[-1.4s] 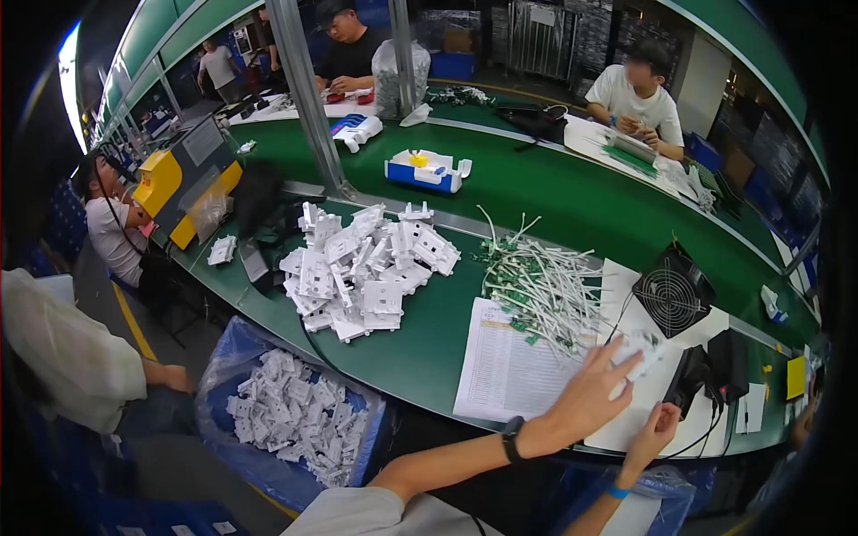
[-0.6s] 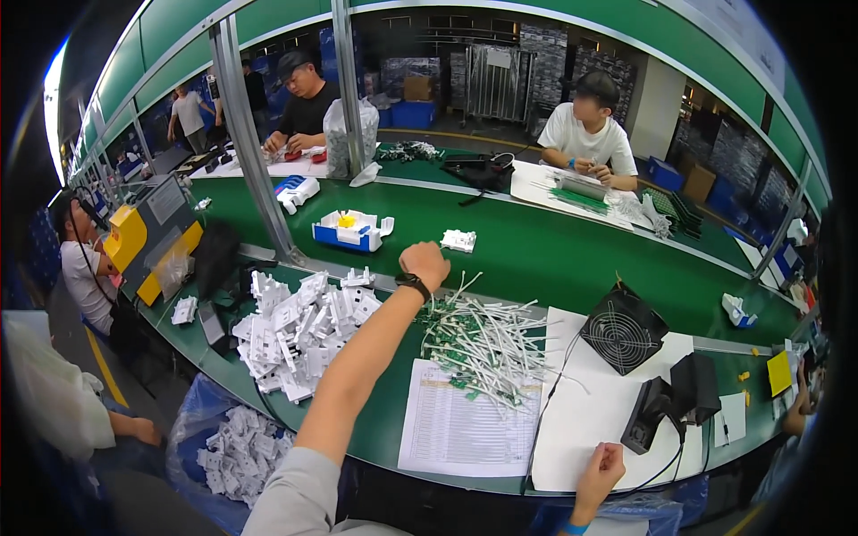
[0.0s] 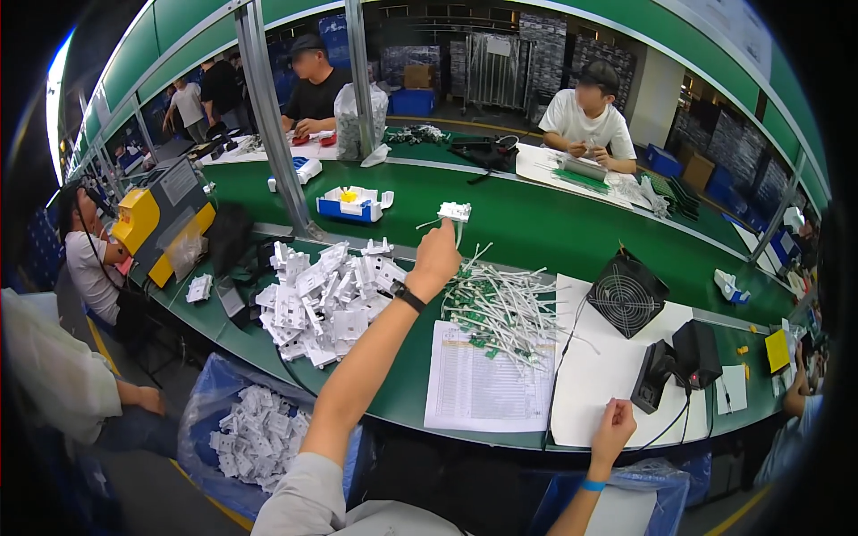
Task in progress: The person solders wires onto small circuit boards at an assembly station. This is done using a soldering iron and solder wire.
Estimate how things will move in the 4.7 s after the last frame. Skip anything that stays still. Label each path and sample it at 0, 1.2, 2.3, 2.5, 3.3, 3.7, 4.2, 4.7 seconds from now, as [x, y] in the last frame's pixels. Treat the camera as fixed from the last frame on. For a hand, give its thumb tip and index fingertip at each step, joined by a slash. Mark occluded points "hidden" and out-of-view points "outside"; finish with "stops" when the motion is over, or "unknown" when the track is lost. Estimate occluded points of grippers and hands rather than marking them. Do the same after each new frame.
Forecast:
white plastic housing with wired circuit board: [454, 212] [332, 223] stops
white plastic housing: hidden hidden hidden hidden [335, 328] [336, 383] [352, 411] [387, 421]
small green circuit board with white wire: hidden hidden [520, 364] [543, 383] [434, 384] [362, 385] [354, 388] [402, 405]
left hand: [446, 248]/[448, 227] [424, 382]/[428, 378] [458, 438]/[481, 439] [366, 355]/[356, 342] [312, 314]/[328, 301] [310, 353]/[348, 334] [342, 413]/[380, 348] [388, 426]/[424, 358]
right hand: [612, 400]/[609, 410] [470, 277]/[493, 273] [536, 352]/[526, 351] [555, 368]/[548, 349] [432, 389]/[434, 371] [361, 396]/[362, 373] [374, 393]/[363, 377] [412, 407]/[405, 393]

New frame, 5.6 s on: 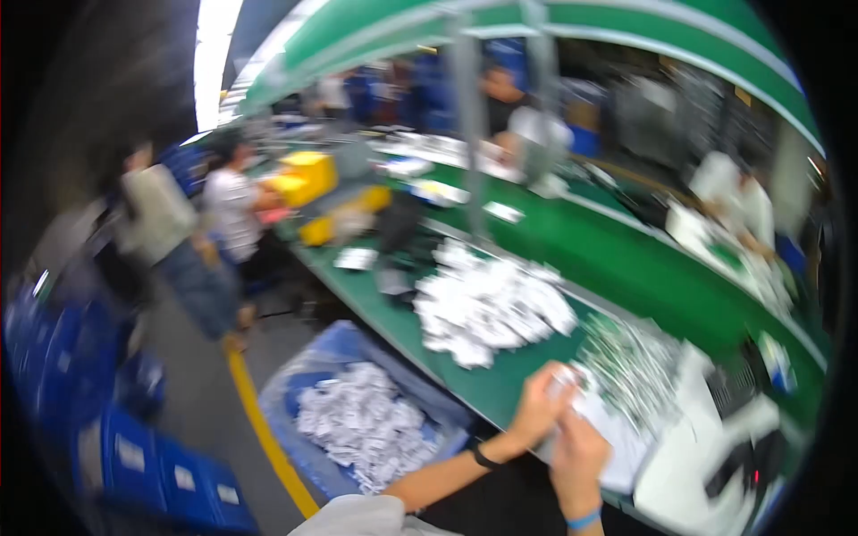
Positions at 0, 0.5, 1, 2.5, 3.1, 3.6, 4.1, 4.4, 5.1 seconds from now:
white plastic housing: [568, 385] [658, 453] [679, 445] [668, 446] [668, 440] [669, 439] [682, 443] stops
small green circuit board with white wire: [626, 453] [666, 463] [685, 447] [675, 451] [674, 445] [675, 445] [690, 440] stops
black soldering iron: [746, 461] [746, 461] [752, 481] [710, 467] [707, 474] [703, 475] [723, 468] [727, 461] [715, 464]
left hand: [574, 384]/[574, 376] [661, 465]/[672, 440] [682, 449]/[691, 424] [650, 458]/[671, 452] [653, 447]/[669, 447] [653, 446]/[670, 445] [672, 461]/[679, 443] [668, 465]/[677, 444] [665, 460]/[683, 442]
right hand: [562, 429]/[562, 415] [710, 484]/[714, 480] [753, 471]/[755, 472] [708, 452]/[707, 461] [701, 456]/[704, 463] [697, 457]/[700, 464] [720, 455]/[726, 458] [724, 447]/[730, 446] [719, 450]/[716, 457]

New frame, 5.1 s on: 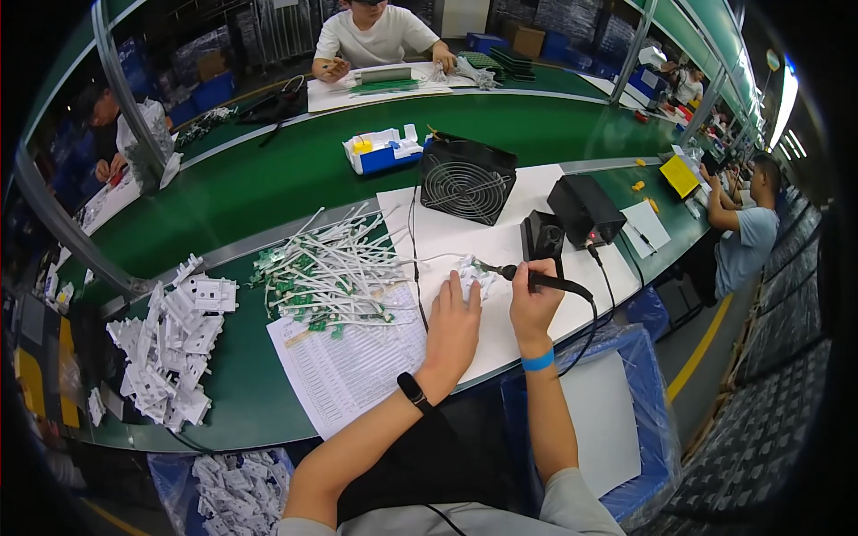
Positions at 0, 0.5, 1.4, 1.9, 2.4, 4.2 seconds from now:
black soldering iron: [530, 277] [523, 278] [523, 275] [540, 280] [537, 276] [562, 238]
right hand: [519, 262]/[522, 270] [509, 264]/[515, 270] [511, 264]/[515, 269] [535, 264]/[537, 270] [531, 260]/[531, 268] [551, 239]/[561, 223]

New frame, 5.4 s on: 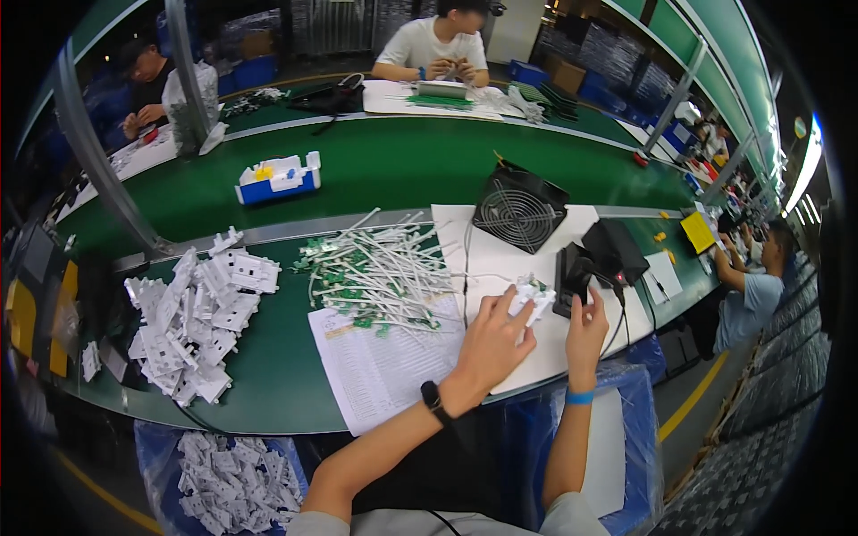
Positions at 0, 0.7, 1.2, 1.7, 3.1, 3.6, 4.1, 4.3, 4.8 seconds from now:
white plastic housing: [531, 299] [258, 165] stops
small green circuit board with white wire: [539, 287] [244, 171] stops
white plastic housing: [252, 272] [252, 272] [252, 272] [249, 272] [293, 271] [314, 280] [333, 291] [351, 302] [385, 340]
small green circuit board with white wire: hidden hidden hidden [353, 238] [375, 289] [373, 298] [375, 301] [385, 299] [401, 340]
left hand: [524, 329]/[527, 302] [350, 179]/[333, 142] [278, 225]/[266, 220] [260, 294]/[257, 253] [321, 272]/[309, 228] [351, 276]/[317, 221] [364, 288]/[331, 240] [371, 301]/[338, 248] [395, 343]/[399, 319]
right hand: [575, 297]/[586, 286] [487, 361]/[486, 348] [343, 261]/[340, 244] [348, 238]/[349, 233] [373, 286]/[374, 285] [380, 303]/[376, 314] [377, 307]/[371, 311] [392, 306]/[383, 307] [410, 337]/[404, 330]

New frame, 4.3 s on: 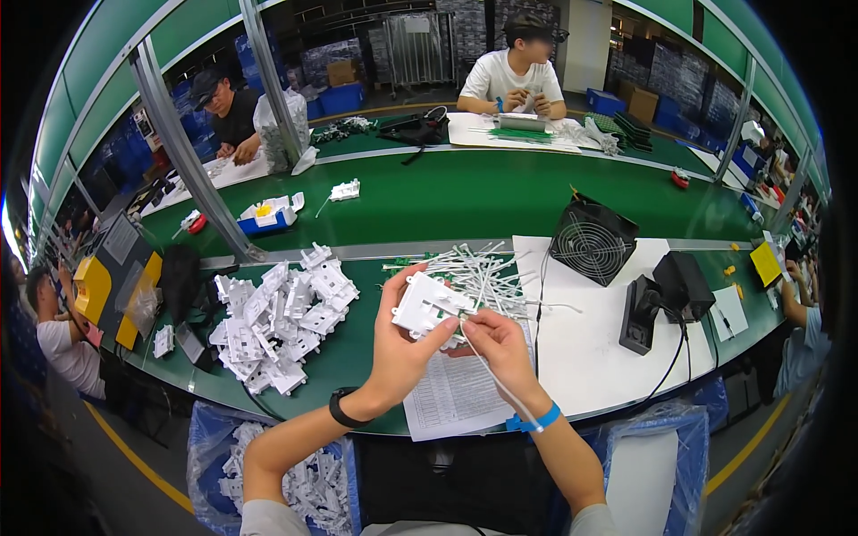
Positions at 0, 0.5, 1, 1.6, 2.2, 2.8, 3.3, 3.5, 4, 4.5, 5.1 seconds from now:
white plastic housing: [430, 307] [455, 347] [524, 293] [581, 351] [577, 344] [577, 346] [578, 349] [580, 350] [578, 352] stops
small green circuit board with white wire: [460, 316] [470, 355] [526, 289] [585, 348] [580, 342] [579, 346] stops
black soldering iron: [666, 307] [666, 307] [666, 307] [663, 310] [669, 315] [674, 314] [677, 313] [680, 313] [685, 308] stops
left hand: [448, 315]/[422, 267] [465, 356]/[471, 335] [523, 296]/[520, 285] [584, 351]/[581, 332] [579, 345]/[571, 323] [574, 348]/[570, 329] [576, 351]/[575, 333] [576, 352]/[574, 335] [574, 353]/[570, 334] stops
right hand: [466, 323]/[458, 324] [479, 353]/[474, 347] [512, 356]/[518, 317] [652, 303]/[657, 295] [656, 306]/[660, 305] [665, 301]/[666, 305] [667, 299]/[666, 302] [665, 300]/[666, 301] stops

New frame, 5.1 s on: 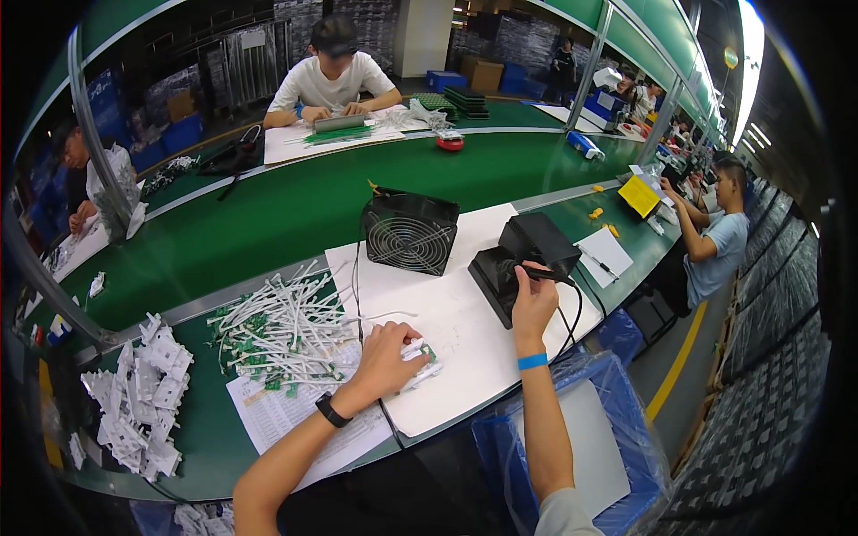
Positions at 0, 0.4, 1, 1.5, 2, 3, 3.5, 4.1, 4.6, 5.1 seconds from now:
white plastic housing: [420, 363] [422, 364] [422, 360] [482, 352] [500, 348] [426, 360] [418, 367] stops
small green circuit board with white wire: [428, 354] [430, 354] [430, 352] [486, 345] [470, 348] [432, 355] [425, 360] stops
black soldering iron: [539, 272] [539, 273] [542, 273] [542, 275] [535, 285] [524, 315] [513, 337] [506, 344] stops
left hand: [425, 358]/[414, 339] [426, 358]/[415, 341] [429, 358]/[418, 339] [483, 348]/[480, 323] [496, 341]/[506, 312] [429, 370]/[428, 343] [410, 390]/[424, 368] [401, 395]/[421, 368] stops
right hand: [519, 267]/[525, 265] [522, 268]/[524, 267] [521, 267]/[527, 263] [514, 265]/[522, 273] [517, 268]/[522, 277] [517, 300]/[522, 310] [501, 323]/[510, 332] [487, 333]/[499, 342] [485, 336]/[497, 344] [486, 328]/[498, 339]

